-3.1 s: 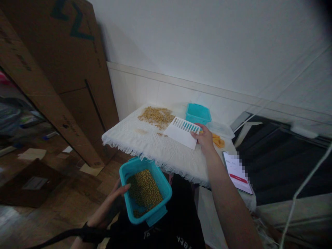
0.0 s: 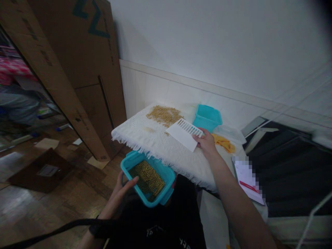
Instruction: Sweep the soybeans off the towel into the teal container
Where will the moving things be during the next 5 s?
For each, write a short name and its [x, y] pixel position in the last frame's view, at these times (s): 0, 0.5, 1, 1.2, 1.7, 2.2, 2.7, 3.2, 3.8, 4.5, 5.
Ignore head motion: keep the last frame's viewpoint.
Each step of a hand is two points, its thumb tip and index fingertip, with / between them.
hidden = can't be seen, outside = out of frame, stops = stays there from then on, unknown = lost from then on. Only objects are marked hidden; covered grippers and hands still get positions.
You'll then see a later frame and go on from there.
teal container with soybeans: [148, 178] [148, 178] [147, 177] [146, 176] [145, 176] [144, 175] [144, 175] [144, 175] [141, 173] [137, 172] [140, 174]
white slotted plastic scraper: [184, 134] [184, 137] [182, 138] [180, 139] [175, 137] [172, 140] [169, 145] [179, 136] [173, 137] [162, 144] [193, 126]
left hand: [140, 174]/[130, 167] [139, 174]/[129, 166] [138, 174]/[130, 166] [138, 174]/[130, 165] [137, 174]/[129, 166] [135, 172]/[128, 165] [135, 172]/[128, 164] [135, 172]/[128, 164] [132, 171]/[122, 164] [128, 170]/[119, 163] [131, 171]/[122, 164]
right hand: [192, 136]/[197, 129] [191, 138]/[195, 131] [189, 139]/[193, 131] [188, 139]/[192, 131] [184, 138]/[187, 130] [180, 141]/[184, 132] [179, 143]/[180, 134] [185, 137]/[191, 131] [182, 138]/[186, 131] [171, 142]/[173, 133] [200, 129]/[206, 126]

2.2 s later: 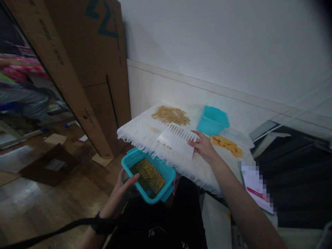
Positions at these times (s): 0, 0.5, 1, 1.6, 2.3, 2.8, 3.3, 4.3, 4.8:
teal container with soybeans: [149, 175] [148, 175] [148, 175] [145, 173] [141, 171] [144, 173] stops
white slotted plastic scraper: [177, 140] [174, 146] [184, 137] [179, 138] [167, 144] [199, 127] [198, 130] [195, 133] [196, 134]
left hand: [140, 171]/[133, 164] [140, 171]/[133, 163] [140, 172]/[132, 163] [137, 170]/[126, 162] [133, 169]/[124, 162] [136, 170]/[127, 162] stops
right hand: [186, 142]/[189, 133] [185, 145]/[186, 135] [191, 138]/[196, 132] [187, 139]/[191, 132] [176, 143]/[178, 133] [207, 131]/[212, 128] [207, 133]/[211, 132] stops

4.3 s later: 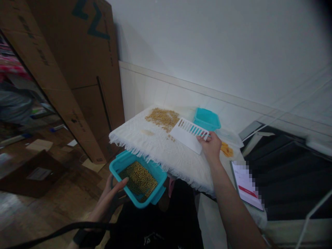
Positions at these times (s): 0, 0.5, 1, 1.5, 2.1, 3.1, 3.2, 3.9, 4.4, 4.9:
teal container with soybeans: [138, 179] [139, 179] [139, 179] [139, 179] [140, 178] [141, 178] [142, 178] [143, 177] [145, 180] [142, 181]
white slotted plastic scraper: [189, 135] [190, 136] [192, 136] [188, 138] [186, 139] [179, 143] [180, 144] [172, 150] [181, 135] [185, 135]
right hand: [197, 136]/[202, 134] [198, 137]/[203, 134] [200, 137]/[205, 134] [197, 138]/[201, 135] [193, 141]/[197, 136] [188, 143]/[192, 136] [188, 144]/[192, 137] [181, 149]/[184, 140] [188, 139]/[194, 133] [191, 136]/[197, 131]

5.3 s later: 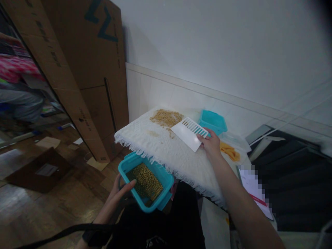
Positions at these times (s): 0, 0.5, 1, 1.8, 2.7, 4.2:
white slotted plastic scraper: [190, 133] [181, 122] [179, 128] [180, 129] [186, 127] [180, 135]
small batch of soybeans: hidden [170, 129] [169, 131] [170, 135] [167, 137] [167, 137]
right hand: [196, 135]/[202, 129] [187, 123]/[191, 122] [187, 129]/[186, 129] [189, 131]/[187, 129] [194, 129]/[193, 129] [186, 139]/[186, 139]

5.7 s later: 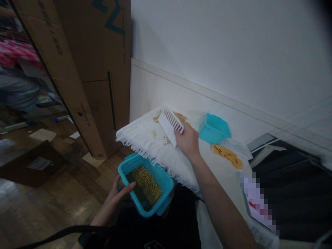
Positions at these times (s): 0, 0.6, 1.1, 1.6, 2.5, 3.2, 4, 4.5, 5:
teal container with soybeans: [146, 185] [147, 186] [149, 186] [148, 186] [149, 187] [150, 188] [153, 189] stops
white slotted plastic scraper: [171, 125] [181, 131] [179, 131] [183, 142] [198, 148] [192, 147] [194, 159] [196, 165] [197, 168]
small batch of soybeans: [167, 140] [167, 140] [167, 140] [177, 144] [177, 146] stops
left hand: [136, 180]/[125, 171] [139, 180]/[127, 171] [139, 181]/[128, 171] [139, 181]/[128, 171] [142, 181]/[130, 171] [143, 182]/[131, 172] [142, 185]/[135, 173] [144, 183]/[134, 172] unknown
right hand: [177, 130]/[174, 129] [190, 134]/[189, 133] [186, 134]/[185, 133] [192, 143]/[191, 142] [209, 155]/[205, 152] [203, 155]/[200, 152] [207, 170]/[200, 166] [208, 177]/[203, 173] [210, 180]/[204, 176]

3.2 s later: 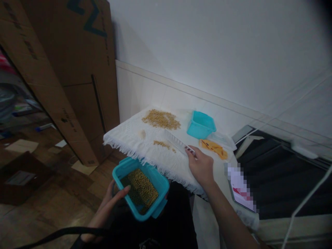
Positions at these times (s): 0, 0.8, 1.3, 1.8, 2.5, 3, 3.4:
white slotted plastic scraper: [178, 144] [179, 155] [180, 160] [181, 162] [183, 168] [180, 168] [172, 171]
right hand: [188, 150]/[186, 148] [191, 164]/[185, 161] [191, 170]/[187, 167] [192, 172]/[188, 170] [194, 177]/[190, 174] [191, 176]/[187, 174] [185, 178]/[177, 174]

